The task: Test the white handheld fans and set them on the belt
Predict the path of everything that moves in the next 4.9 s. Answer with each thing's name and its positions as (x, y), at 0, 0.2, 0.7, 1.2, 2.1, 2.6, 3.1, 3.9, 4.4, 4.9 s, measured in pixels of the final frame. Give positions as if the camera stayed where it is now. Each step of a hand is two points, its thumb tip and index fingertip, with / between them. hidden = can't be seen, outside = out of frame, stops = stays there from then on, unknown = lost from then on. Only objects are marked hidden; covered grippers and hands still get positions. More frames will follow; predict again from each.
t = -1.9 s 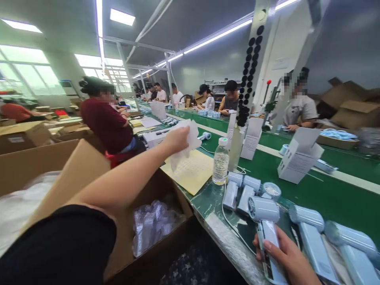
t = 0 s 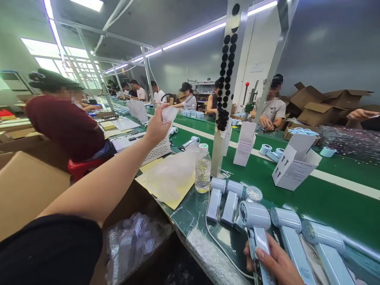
white handheld fan: (259, 237) (273, 233) (275, 226) (251, 214) (260, 238) (227, 279) (223, 268) outside hidden hidden
clear plastic bag: (170, 116) (213, 156) (234, 208) (227, 197) (245, 247) (213, 268) (212, 263) outside hidden hidden
clear plastic bag: hidden hidden hidden hidden hidden hidden hidden hidden (180, 167) (188, 138)
left hand: (168, 123)/(167, 106) (205, 169)/(210, 173) (251, 214)/(239, 210) (238, 200)/(241, 197) (244, 220)/(260, 206) (220, 240)/(225, 219) (224, 243)/(227, 223) (181, 244)/(186, 222) (169, 171)/(169, 165) (181, 134)/(183, 132)
right hand: (255, 242)/(247, 240) (265, 237)/(260, 229) (264, 230)/(265, 216) (253, 234)/(251, 218) outside/(254, 267) outside/(235, 282) outside/(222, 283) (307, 280)/(300, 268) (279, 241)/(275, 238) (272, 243)/(268, 242)

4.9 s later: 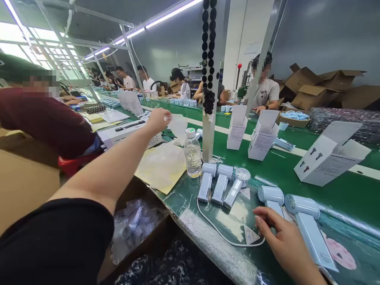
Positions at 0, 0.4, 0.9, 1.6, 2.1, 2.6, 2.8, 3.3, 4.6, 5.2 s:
white handheld fan: (272, 199) (272, 199) (272, 199) (280, 183) (256, 163) (255, 164) (257, 165) (254, 165) (280, 175) (280, 173)
white handheld fan: (308, 226) (308, 226) (305, 207) (301, 185) (274, 165) (275, 163) (275, 162) (275, 162) (313, 189) (318, 187)
white charging cable: (229, 241) (229, 241) (229, 241) (229, 241) (241, 245) (243, 243) (242, 245) (243, 240) (251, 234) (251, 234)
clear plastic bag: (177, 127) (152, 145) (152, 145) (152, 145) (152, 145) (152, 145) (152, 145) (152, 145) hidden hidden
left hand: (169, 122)/(172, 120) (138, 141)/(143, 144) (195, 139)/(200, 138) (290, 193)/(287, 192) (251, 154)/(263, 167) (244, 152)/(257, 171) (245, 155)/(258, 174) (240, 153)/(256, 173) (279, 190)/(276, 180) (284, 195)/(283, 180)
right hand: (254, 217)/(252, 218) (252, 218)/(248, 220) (289, 210)/(290, 213) (277, 200)/(282, 194) (264, 205)/(261, 202) (256, 199)/(258, 210) (262, 198)/(260, 212) (269, 196)/(267, 214) (287, 204)/(292, 195) (296, 208)/(294, 193)

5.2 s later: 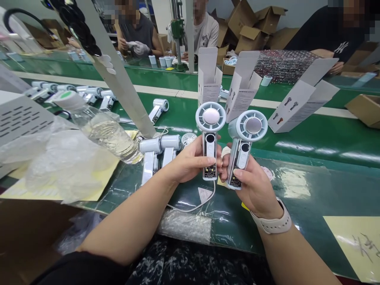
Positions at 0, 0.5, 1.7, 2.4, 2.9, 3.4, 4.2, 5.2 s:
white handheld fan: (210, 139) (206, 140) (201, 137) (210, 140) (213, 142) (215, 149) (214, 150) (148, 132)
white handheld fan: (243, 146) (237, 150) (240, 155) (251, 152) (245, 152) (251, 159) (246, 157) (323, 179)
left hand: (218, 161)/(219, 141) (219, 160)/(215, 147) (212, 149)/(210, 141) (207, 143)/(209, 137) (212, 143)/(209, 140) (213, 141)/(220, 153) (218, 152)/(212, 146) (181, 136)/(189, 131)
right hand: (231, 169)/(230, 152) (229, 168)/(226, 157) (230, 160)/(226, 159) (248, 154)/(235, 156) (255, 145)/(238, 145) (256, 150)/(241, 157) (257, 147)/(245, 145) (334, 194)/(324, 172)

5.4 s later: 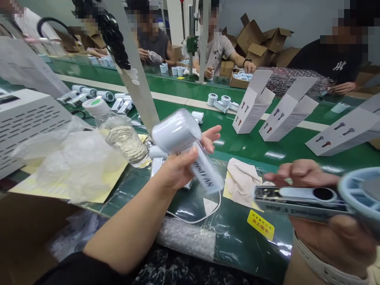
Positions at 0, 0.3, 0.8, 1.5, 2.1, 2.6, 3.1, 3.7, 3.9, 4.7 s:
white handheld fan: (189, 149) (215, 163) (232, 173) (288, 184) outside outside stops
white handheld fan: (327, 200) (238, 174) (219, 204) (242, 183) (366, 195) (378, 204) stops
white handheld fan: (182, 159) (182, 159) (182, 159) (182, 159) (190, 166) (168, 141) (150, 145) (179, 153) (177, 149) (163, 158)
white charging cable: (202, 219) (202, 219) (202, 219) (202, 219) (202, 219) (202, 219) (202, 219) (202, 219) (201, 219) (193, 228)
left hand: (207, 153)/(212, 155) (212, 151)/(233, 156) (229, 164)/(235, 150) (211, 163)/(209, 143) (211, 168)/(205, 151) (209, 142)/(201, 130) (198, 131)/(202, 137) (184, 127)/(204, 144) (177, 123)/(201, 139) (172, 128)/(198, 148)
right hand: (314, 203)/(296, 180) (245, 161)/(235, 158) (231, 175)/(222, 161) (290, 177)/(234, 167) (367, 202)/outside (242, 149)/(241, 144) unknown

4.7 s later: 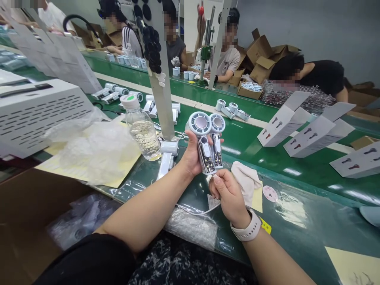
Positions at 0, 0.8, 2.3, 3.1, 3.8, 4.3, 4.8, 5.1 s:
white handheld fan: (202, 141) (200, 140) (209, 138) (245, 148) (237, 140) (234, 141) (235, 144) (232, 144)
white handheld fan: (217, 139) (220, 137) (224, 137) (263, 154) (255, 155) stops
white charging cable: (201, 214) (206, 210) (207, 206) stops
left hand: (192, 125)/(209, 145) (184, 124)/(206, 145) (205, 136)/(219, 139) (233, 161)/(231, 150) (230, 159)/(228, 146) (229, 154)/(226, 145) (230, 154)/(223, 148) (231, 153)/(222, 146)
right hand: (215, 174)/(213, 183) (220, 169)/(218, 181) (235, 165)/(229, 167) (243, 162)/(246, 154) (242, 164)/(245, 158) (244, 161)/(243, 160) (244, 161)/(243, 160) (247, 159)/(245, 160)

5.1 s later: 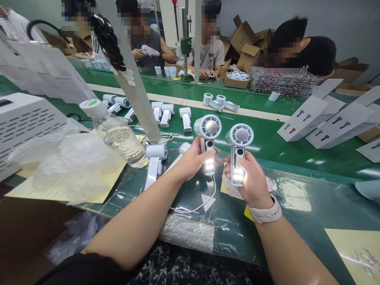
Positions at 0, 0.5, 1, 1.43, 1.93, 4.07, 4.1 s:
white handheld fan: (208, 143) (214, 146) (211, 151) (218, 151) (222, 152) (217, 170) (216, 171)
white handheld fan: (239, 153) (242, 155) (241, 161) (247, 156) (249, 158) (208, 195) (207, 196)
left hand: (218, 151)/(209, 143) (209, 144)/(208, 142) (218, 150)/(217, 151) (219, 153)/(219, 145) (222, 155)/(214, 150) (207, 146)/(220, 150) (208, 147)/(219, 149)
right hand: (236, 154)/(235, 154) (250, 149)/(236, 147) (248, 153)/(238, 155) (257, 149)/(251, 141) (250, 150)/(247, 146) (226, 159)/(214, 156) (225, 160)/(213, 157)

